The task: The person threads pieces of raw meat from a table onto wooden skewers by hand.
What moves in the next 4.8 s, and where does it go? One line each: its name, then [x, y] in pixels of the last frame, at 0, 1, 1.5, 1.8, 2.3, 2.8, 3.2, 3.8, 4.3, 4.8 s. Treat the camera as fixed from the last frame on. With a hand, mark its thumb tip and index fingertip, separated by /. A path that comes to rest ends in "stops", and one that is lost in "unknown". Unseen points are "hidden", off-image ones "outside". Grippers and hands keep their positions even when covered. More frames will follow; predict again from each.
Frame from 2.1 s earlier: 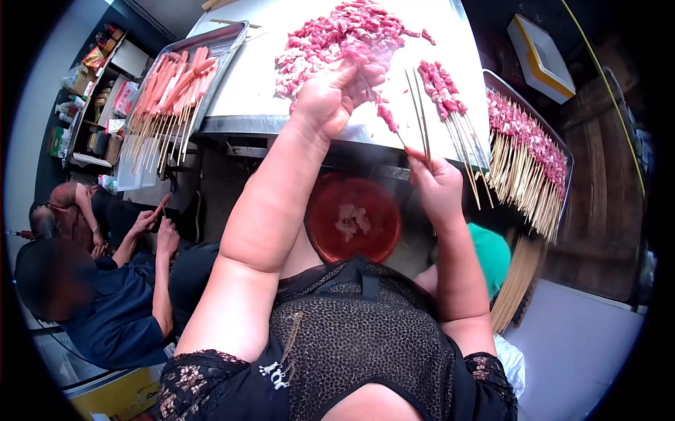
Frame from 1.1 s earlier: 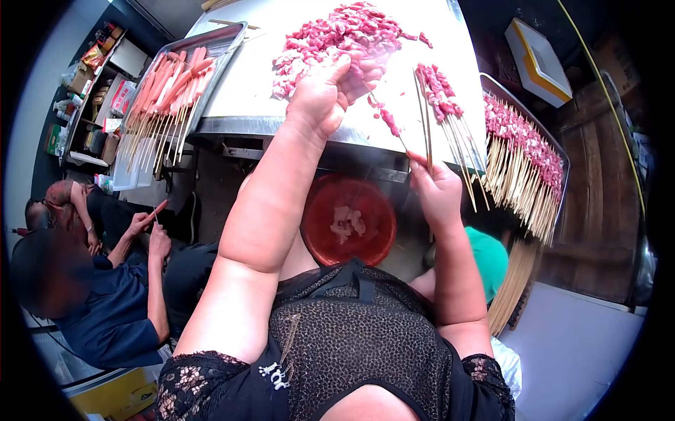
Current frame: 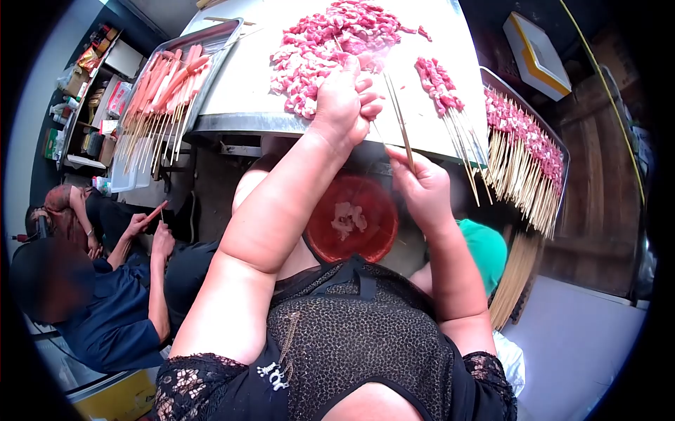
wooden skewer with meat: [364, 100] [444, 94] hidden hidden hidden hidden hidden hidden hidden hidden
wooden skewer with meat: hidden hidden [389, 99] [390, 100] [376, 102] [381, 99] [382, 103] [387, 108] [395, 98] [397, 91]
bunch of bare wooden skewers: [402, 126] [481, 112] [416, 116] [429, 117] [416, 119] [420, 120] [417, 119] [419, 117] [429, 120] [434, 115]
piece of raw meat: hidden hidden [347, 55] [349, 59] [349, 55] [354, 58] [360, 67] [374, 84] [393, 96] [396, 89]
left hand: [351, 57]/[371, 58] [341, 65]/[336, 62] [339, 59]/[347, 46] [344, 55]/[348, 45] [345, 50]/[356, 52] [343, 53]/[356, 53] [350, 62]/[366, 65] [372, 78]/[385, 84] [404, 105]/[407, 107] [328, 91]/[323, 92]
right hand: [396, 162]/[389, 149] [467, 141]/[444, 135] [413, 148]/[411, 152] [413, 148]/[411, 138] [406, 149]/[401, 138] [408, 147]/[404, 138] [413, 148]/[411, 138] [411, 150]/[408, 139] [415, 143]/[408, 135] [421, 144]/[414, 135]

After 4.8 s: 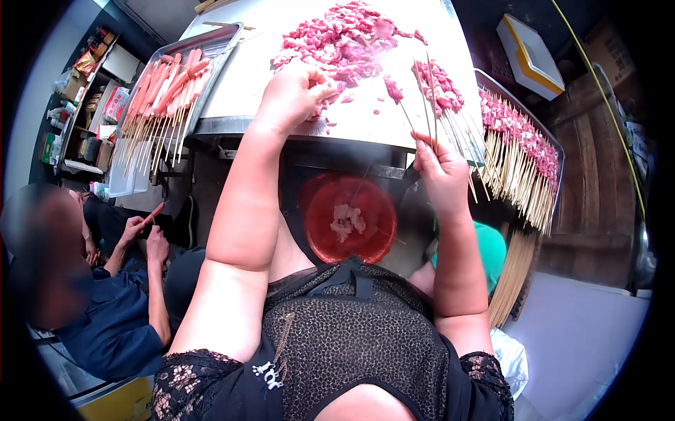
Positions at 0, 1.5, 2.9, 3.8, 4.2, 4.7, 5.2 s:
wooden skewer with meat: [395, 94] [364, 107] [365, 112] [367, 109] stops
bunch of bare wooden skewers: [431, 116] [401, 123] [406, 127] [406, 126] [410, 123] stops
piece of raw meat: [394, 92] [366, 109] [366, 113] [369, 110] stops
piece of raw meat: hidden [328, 57] [314, 53] [335, 58] [353, 65] [333, 54] [335, 57]
left hand: [328, 94]/[323, 95] [321, 55]/[326, 51] [311, 51]/[304, 45] [330, 60]/[328, 54] [343, 64]/[352, 55] [327, 55]/[336, 50] [324, 57]/[343, 55]
right hand: [420, 144]/[413, 135] [403, 154]/[398, 144] [405, 158]/[400, 149] [399, 158]/[393, 150] [397, 152]/[386, 147] [405, 157]/[397, 151] [405, 156]/[399, 147]

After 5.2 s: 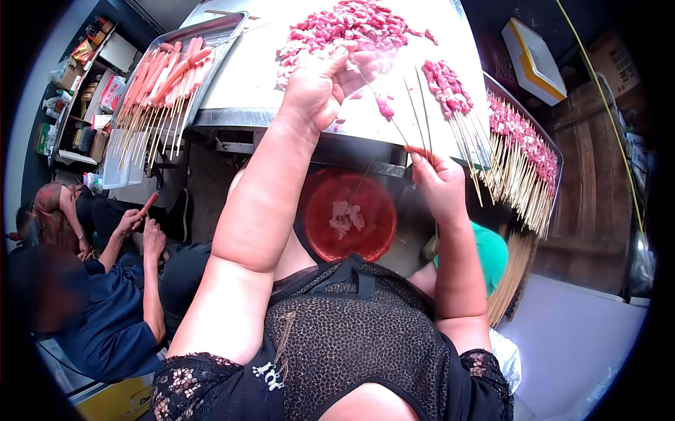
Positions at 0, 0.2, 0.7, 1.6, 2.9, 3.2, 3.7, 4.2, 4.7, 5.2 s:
wooden skewer with meat: [384, 107] [381, 108] [379, 102] [416, 92] [396, 98] [390, 100] [380, 105] [379, 105] [376, 104] [398, 94]
bunch of bare wooden skewers: [424, 126] [421, 126] [415, 122] [451, 119] [434, 120] [429, 122] [421, 124] [416, 123] [410, 123] [439, 123]
piece of raw meat: [349, 52] [346, 51] [368, 74] hidden hidden hidden hidden hidden hidden hidden
piece of raw meat: hidden hidden hidden hidden hidden hidden [336, 43] [340, 48] [358, 60] hidden
left hand: [338, 52]/[357, 50] [337, 51]/[357, 53] [353, 61]/[375, 61] [333, 74]/[329, 67] [355, 88]/[347, 79] [356, 62]/[354, 57] [329, 44]/[344, 44] [332, 49]/[346, 47] [346, 56]/[361, 55] [351, 49]/[364, 56]
right hand: [415, 157]/[408, 148] [413, 157]/[409, 148] [403, 152]/[395, 144] [433, 145]/[424, 136] [420, 150]/[412, 142] unknown

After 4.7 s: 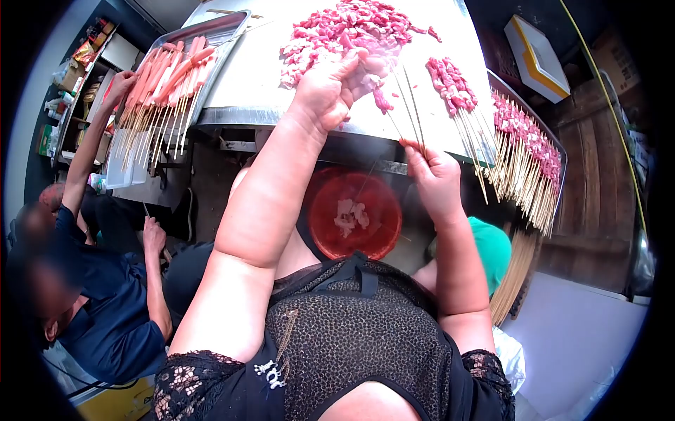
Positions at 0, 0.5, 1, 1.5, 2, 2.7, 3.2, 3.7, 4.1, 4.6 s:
wooden skewer with meat: [381, 101] [403, 92] [388, 103] [383, 101] [374, 97] [388, 96] [375, 104] [376, 110] [381, 107] [371, 103]
bunch of bare wooden skewers: [415, 120] [444, 120] [425, 124] [419, 120] [412, 128] [429, 120] [413, 120] [420, 126] [427, 124] [415, 122]
piece of raw meat: hidden hidden [351, 45] [360, 56] [358, 70] hidden hidden hidden hidden hidden
left hand: [350, 54]/[365, 53] [355, 46]/[368, 54] [348, 46]/[361, 46] [346, 52]/[363, 49] [347, 51]/[365, 50] [338, 43]/[365, 52] [356, 58]/[362, 54] [342, 50]/[348, 47] [328, 48]/[350, 47] [331, 49]/[355, 48]
right hand: [410, 151]/[404, 142] [432, 144]/[426, 135] [421, 152]/[418, 143] [410, 152]/[403, 143] [406, 150]/[401, 139] [413, 150]/[409, 137] [407, 158]/[400, 145] [412, 167]/[398, 159] [419, 161]/[411, 151] [404, 160]/[395, 151]

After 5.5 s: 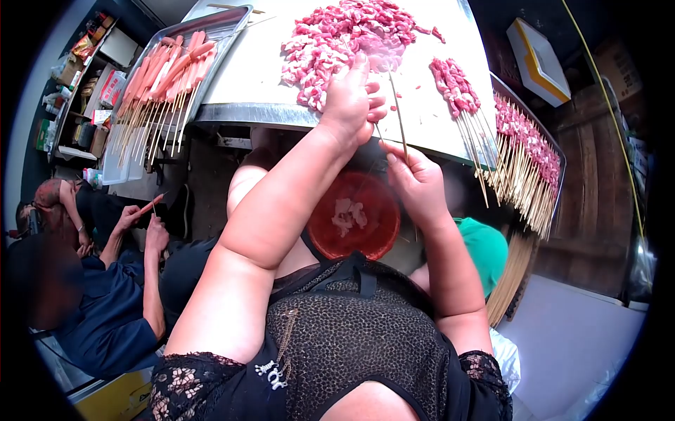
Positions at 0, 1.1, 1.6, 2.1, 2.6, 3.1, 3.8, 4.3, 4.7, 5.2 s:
wooden skewer with meat: [370, 105] [375, 110] [392, 107] [486, 56] [467, 114] hidden hidden hidden hidden hidden
wooden skewer with meat: hidden hidden hidden hidden hidden [421, 89] [391, 94] [397, 94] [405, 95] [402, 100]
bunch of bare wooden skewers: [402, 126] [419, 148] [436, 145] [519, 117] [480, 228] [443, 105] [423, 106] [436, 102] [440, 105] [442, 103]
left hand: [360, 61]/[375, 65] [348, 52]/[375, 59] [364, 60]/[391, 73] [297, 30]/[334, 30] [344, 94]/[334, 88] [353, 39]/[369, 48] [346, 31]/[353, 29] [348, 33]/[360, 32] [359, 39]/[372, 41] [365, 47]/[379, 52]
right hand: [390, 157]/[383, 146] [399, 175]/[387, 163] [409, 169]/[405, 152] [499, 145]/[500, 128] [452, 245]/[440, 236] [446, 148]/[436, 153] [430, 162]/[425, 155] [432, 161]/[427, 155] [446, 161]/[444, 151] [441, 163]/[435, 154]

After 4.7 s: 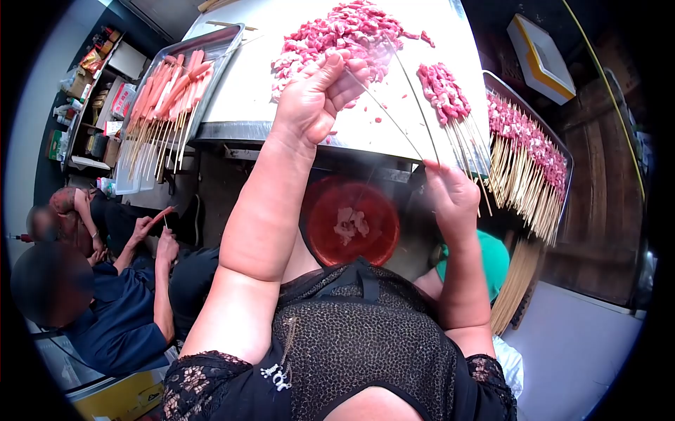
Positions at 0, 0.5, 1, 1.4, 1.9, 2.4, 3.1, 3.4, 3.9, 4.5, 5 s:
wooden skewer with meat: [382, 107] [380, 113] [374, 115] [381, 117] [369, 111] [370, 106] [384, 97] [370, 105] [352, 120] [358, 117] [361, 116]
bunch of bare wooden skewers: [422, 114] [425, 112] [413, 116] [425, 112] [407, 112] [412, 110] [424, 106] [408, 109] [402, 128] [405, 123] [405, 120]
piece of raw meat: [342, 60] [345, 68] [348, 74] [367, 92] [345, 70] [357, 83] [382, 93] [364, 91] hidden hidden hidden
left hand: [331, 56]/[347, 56] [338, 64]/[354, 66] [339, 69]/[359, 73] [363, 84]/[379, 91] [332, 68]/[354, 65] [349, 81]/[368, 80] [337, 75]/[349, 77] [367, 88]/[380, 90] [287, 55]/[303, 49] [313, 62]/[320, 56] [329, 68]/[334, 61]
right hand: [430, 171]/[428, 161] [426, 173]/[420, 164] [412, 174]/[408, 163] [409, 170]/[402, 159] [401, 168]/[396, 159] [398, 165]/[389, 155] [407, 157]/[398, 146] [396, 160]/[389, 150] [398, 182]/[391, 175] [402, 178]/[395, 168] [401, 174]/[394, 165]

